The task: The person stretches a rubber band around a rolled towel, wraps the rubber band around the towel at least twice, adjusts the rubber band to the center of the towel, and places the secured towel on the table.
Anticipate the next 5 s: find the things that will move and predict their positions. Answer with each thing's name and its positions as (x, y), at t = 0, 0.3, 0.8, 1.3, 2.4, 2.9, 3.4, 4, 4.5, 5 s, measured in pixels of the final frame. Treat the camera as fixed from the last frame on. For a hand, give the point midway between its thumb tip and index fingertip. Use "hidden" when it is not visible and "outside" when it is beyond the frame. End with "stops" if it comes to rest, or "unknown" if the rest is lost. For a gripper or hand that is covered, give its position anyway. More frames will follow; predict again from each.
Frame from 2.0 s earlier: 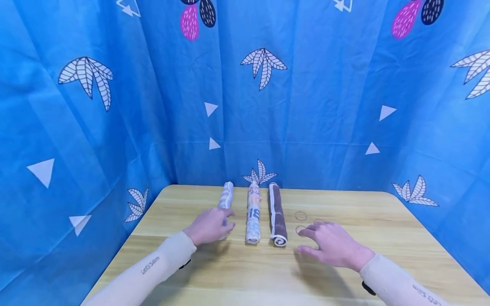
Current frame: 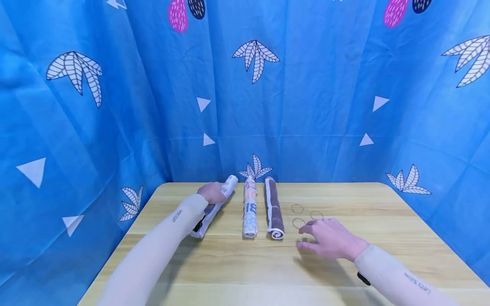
pale lavender checked rolled towel: (214, 207) (214, 209) (229, 197) (236, 201) (242, 215) (245, 219) stops
thin tan rubber band: (299, 224) (299, 224) (299, 224) (299, 224) (299, 224) (299, 224) (297, 223) (296, 228) (294, 232) (291, 228)
left hand: (220, 197) (221, 195) (228, 196) (235, 202) (241, 215) (243, 220) stops
right hand: (296, 240) (296, 240) (298, 241) (298, 240) (298, 232) (301, 230) (300, 230) (293, 232) (294, 238) (288, 226)

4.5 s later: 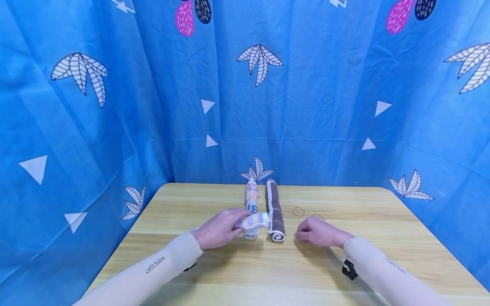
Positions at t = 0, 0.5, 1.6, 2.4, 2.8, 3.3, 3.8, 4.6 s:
pale lavender checked rolled towel: (248, 222) (248, 222) (251, 222) (259, 224) (258, 224) (261, 224) (264, 223) (238, 241)
thin tan rubber band: (296, 235) (293, 231) (280, 224) (274, 219) (274, 220) (269, 219) (267, 220) (260, 217)
left hand: (245, 223) (245, 223) (249, 223) (256, 225) (256, 225) (258, 226) (261, 224) (256, 216)
right hand: (296, 241) (290, 229) (274, 223) (268, 220) (269, 220) (264, 219) (261, 220) (260, 212)

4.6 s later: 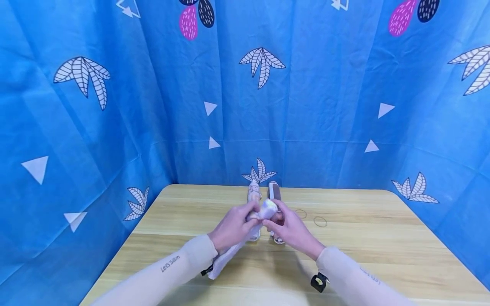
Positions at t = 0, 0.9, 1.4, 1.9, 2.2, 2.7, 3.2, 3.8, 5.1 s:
pale lavender checked rolled towel: (240, 242) (249, 258) (247, 256) (243, 258) (240, 256) (257, 240) (251, 237) (264, 234) (244, 246)
thin tan rubber band: (262, 218) (270, 228) (292, 216) (270, 229) (266, 229) (263, 235) (266, 227) hidden (260, 231)
left hand: (258, 217) (261, 230) (259, 227) (263, 236) (262, 236) (259, 232) (260, 228) (272, 236) (259, 234)
right hand: (262, 213) (281, 202) (281, 214) (266, 226) (263, 231) (264, 238) (266, 225) (273, 226) (266, 225)

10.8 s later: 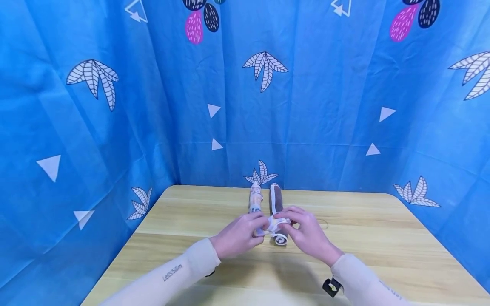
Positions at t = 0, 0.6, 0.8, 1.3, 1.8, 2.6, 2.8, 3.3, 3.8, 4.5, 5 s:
pale lavender checked rolled towel: (265, 229) (259, 228) (253, 239) (249, 241) (262, 230) (260, 229) (258, 229) (256, 236) (264, 228) (271, 225) (264, 226)
right hand: (274, 223) (276, 216) (278, 223) (279, 226) (279, 224) (281, 220) (280, 219) (282, 223) (283, 218) stops

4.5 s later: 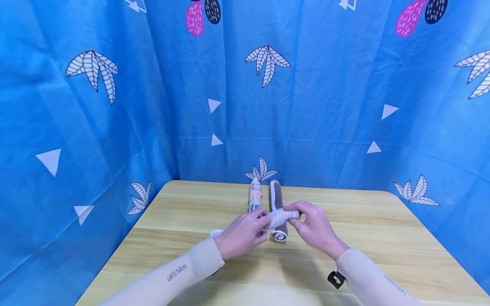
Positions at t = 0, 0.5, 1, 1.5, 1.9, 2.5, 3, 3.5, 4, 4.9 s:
pale lavender checked rolled towel: (270, 221) (263, 223) (259, 232) (260, 225) (261, 227) (267, 224) (261, 226) (267, 224) (269, 222) (261, 224)

